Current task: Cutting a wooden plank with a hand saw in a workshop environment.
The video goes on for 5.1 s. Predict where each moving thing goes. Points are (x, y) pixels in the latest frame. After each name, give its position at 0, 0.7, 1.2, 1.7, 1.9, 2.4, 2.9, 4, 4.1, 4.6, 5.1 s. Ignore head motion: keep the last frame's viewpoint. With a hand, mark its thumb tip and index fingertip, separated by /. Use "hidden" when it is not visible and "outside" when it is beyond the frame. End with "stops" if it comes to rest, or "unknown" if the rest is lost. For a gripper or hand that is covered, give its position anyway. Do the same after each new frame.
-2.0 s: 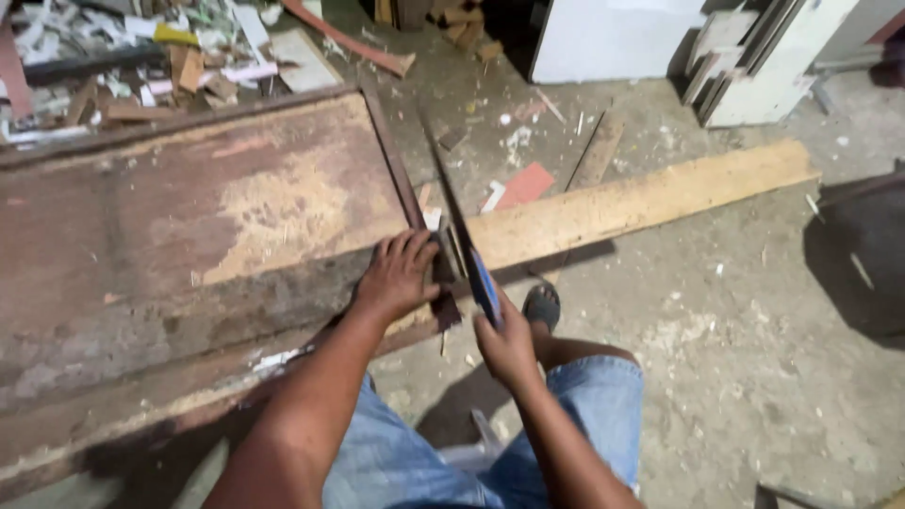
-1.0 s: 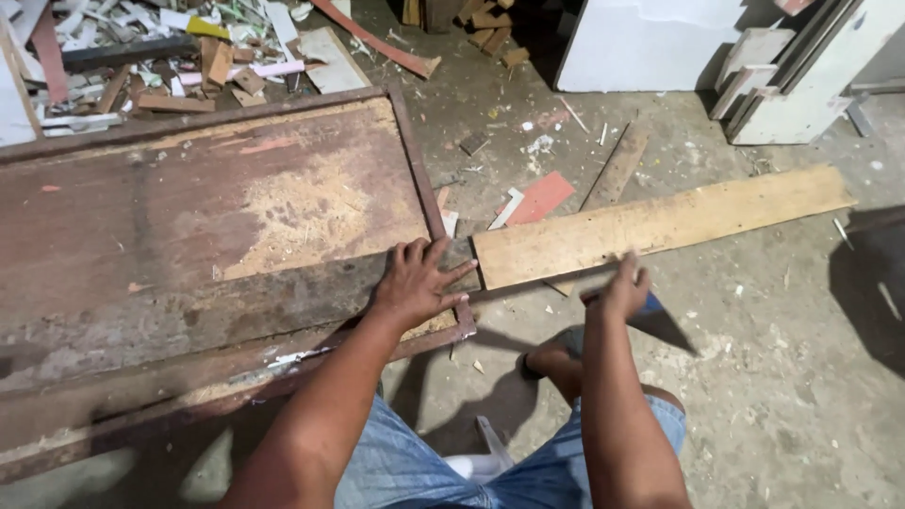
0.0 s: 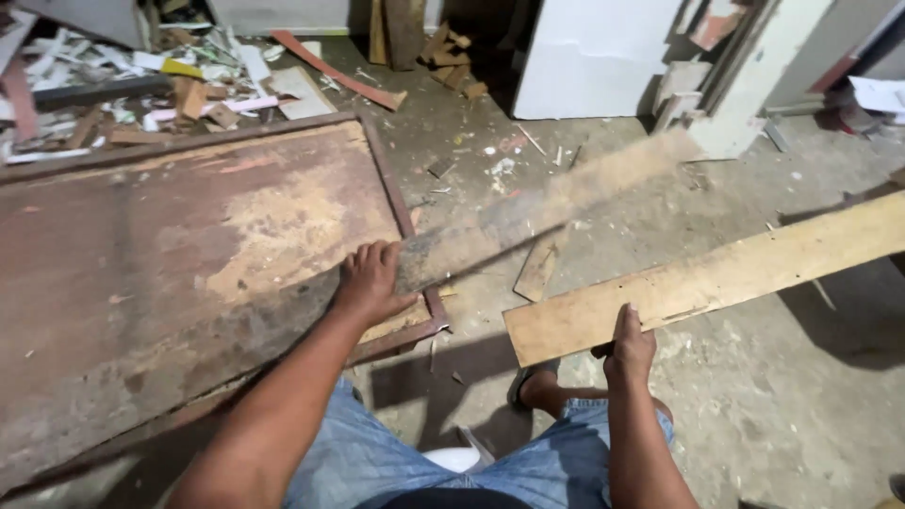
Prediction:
hand saw with blue handle: (605, 349) (506, 264) (455, 301) (443, 302) (440, 305) (542, 278) (514, 289) (506, 285) (505, 285) (499, 279) (589, 306)
long weathered gray plank: (353, 290) (251, 289) (339, 277) (358, 283) (328, 295) (357, 305) (359, 298) (346, 316) (342, 319) (329, 323) (337, 321)
short light wooden plank: (714, 280) (427, 250) (376, 340) (358, 332) (354, 337) (446, 225) (398, 317) hidden hidden hidden hidden
left hand: (417, 299)/(398, 249) (272, 362)/(195, 326) (371, 320)/(311, 287) (400, 305)/(353, 261) (383, 312)/(343, 261) (378, 350)/(361, 280) (357, 344)/(367, 260) (332, 372)/(298, 300) (335, 375)/(296, 302) (326, 389)/(276, 312) (289, 409)/(248, 326)
right hand: (633, 304)/(628, 313) (433, 283)/(435, 293) (388, 334)/(388, 326) (370, 351)/(367, 363) (377, 358)/(384, 323) (502, 259)/(508, 261) (523, 245)/(519, 261) (508, 244)/(506, 251) (508, 243)/(506, 249) (502, 240)/(503, 248) (541, 386)/(591, 354)

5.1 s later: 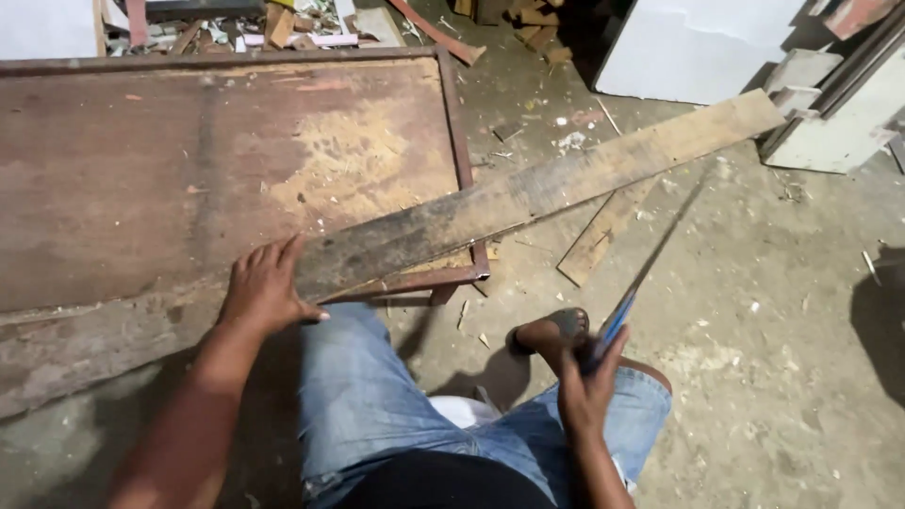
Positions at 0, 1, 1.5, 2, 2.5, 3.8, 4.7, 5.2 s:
hand saw with blue handle: (639, 280) (493, 260) (477, 239) (485, 263) (483, 284) (472, 243) (469, 253) (456, 221)
left hand: (325, 319)/(301, 234) (451, 260)/(434, 191) (443, 240)/(418, 196) (444, 217)/(422, 203) stops
right hand: (570, 349)/(629, 330) (516, 355)/(527, 319) (503, 348)/(515, 308) (507, 352)/(515, 321) (509, 373)/(517, 340) (496, 333)/(506, 302) (493, 333)/(499, 303) (478, 300)/(483, 265)

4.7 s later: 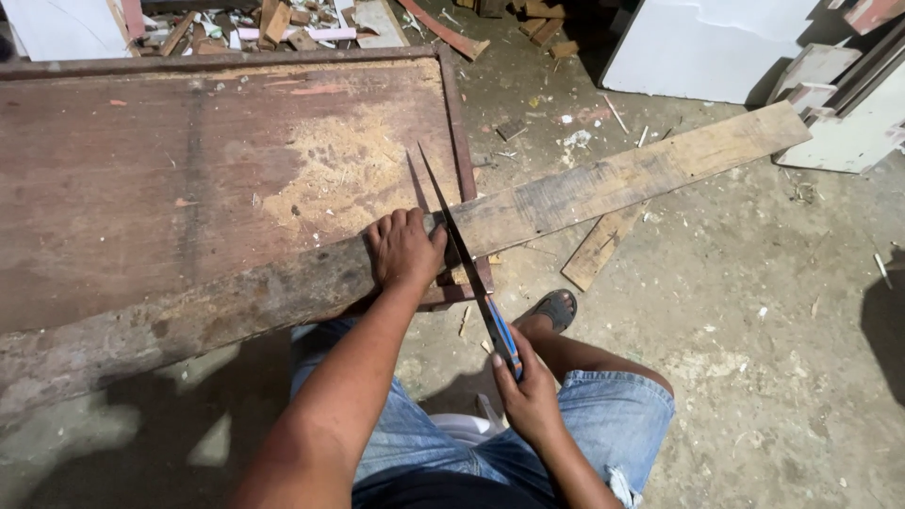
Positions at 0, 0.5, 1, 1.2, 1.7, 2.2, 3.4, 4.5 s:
hand saw with blue handle: (472, 271) (459, 237) (461, 237) (461, 236) (463, 241) (484, 291) (452, 218) (490, 306)
right hand: (497, 357)/(504, 325) (481, 321)/(486, 283) (488, 316)/(490, 283) (487, 314)/(490, 282) (489, 317)/(493, 286) (515, 374)/(515, 342) (476, 289)/(479, 262) (514, 400)/(522, 363)

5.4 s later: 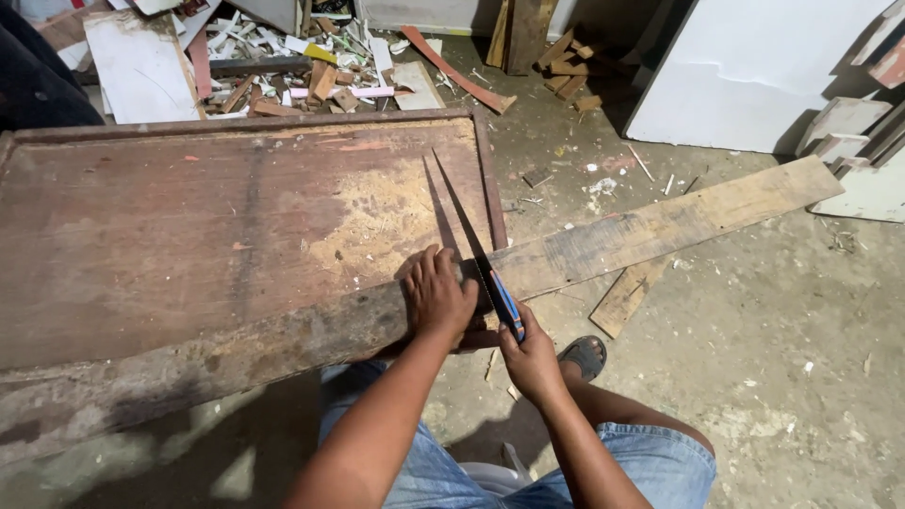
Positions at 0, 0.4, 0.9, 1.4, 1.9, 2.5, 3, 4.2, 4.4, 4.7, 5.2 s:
hand saw with blue handle: (482, 257) (482, 259) (481, 258) (482, 259) (484, 260) (487, 264) (520, 358) (486, 263) (515, 337) (515, 337) (507, 316)
left hand: (470, 280)/(451, 252) (476, 317)/(454, 264) (463, 308)/(457, 269) (469, 315)/(458, 265) (472, 309)/(459, 255) (479, 321)/(459, 255) (485, 320)/(470, 253) (482, 320)/(472, 263) stops
right hand: (504, 328)/(507, 298) (498, 339)/(504, 298) (490, 328)/(501, 293) (501, 325)/(507, 297) (500, 327)/(507, 296) (507, 333)/(511, 304) (552, 462)/(555, 416) (502, 335)/(510, 302) (538, 425)/(546, 391) (538, 429)/(546, 393) (532, 406)/(539, 371)

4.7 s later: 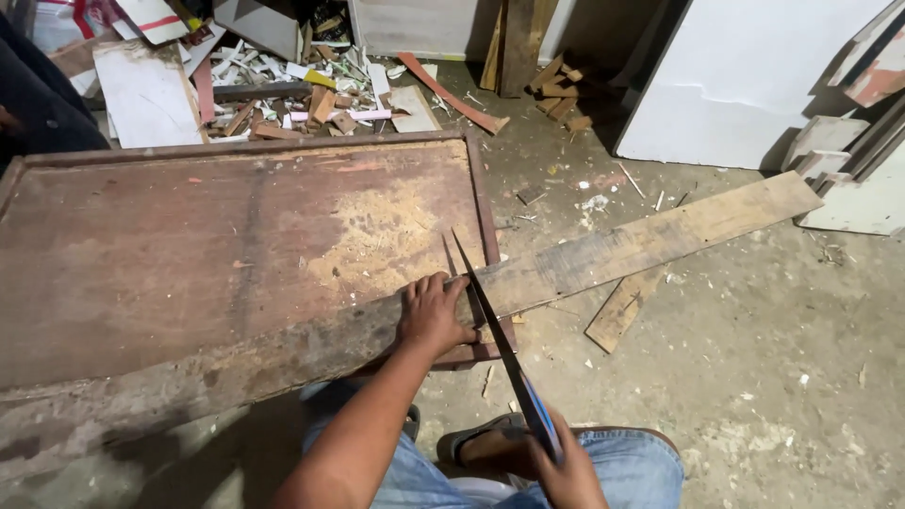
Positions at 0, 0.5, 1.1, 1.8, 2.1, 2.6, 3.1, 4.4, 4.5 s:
hand saw with blue handle: (506, 349) (497, 328) (475, 274) (485, 304) (488, 309) (485, 298) (514, 383) (472, 267) (476, 278)
right hand: (530, 441)/(538, 405) (523, 417)/(530, 382) (496, 344)/(497, 307) (509, 382)/(515, 348) (514, 394)/(520, 361) (512, 374)/(516, 347) (549, 487)/(555, 438) (494, 329)/(492, 295) (498, 345)/(500, 310)

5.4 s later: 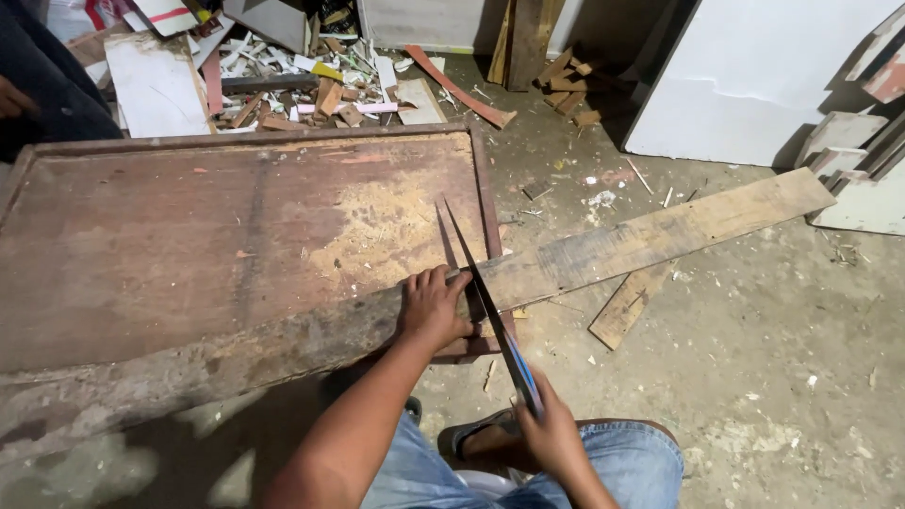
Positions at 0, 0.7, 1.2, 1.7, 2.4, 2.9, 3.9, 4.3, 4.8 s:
hand saw with blue handle: (492, 314) (478, 279) (496, 317) (515, 362) (490, 306) (482, 281) (480, 274) (525, 381) (487, 290)
right hand: (521, 405)/(522, 366) (499, 348)/(500, 317) (524, 405)/(526, 367) (544, 459)/(551, 420) (515, 389)/(521, 355) (507, 359)/(509, 323) (497, 344)/(499, 318) (538, 441)/(546, 403) (513, 367)/(512, 332)

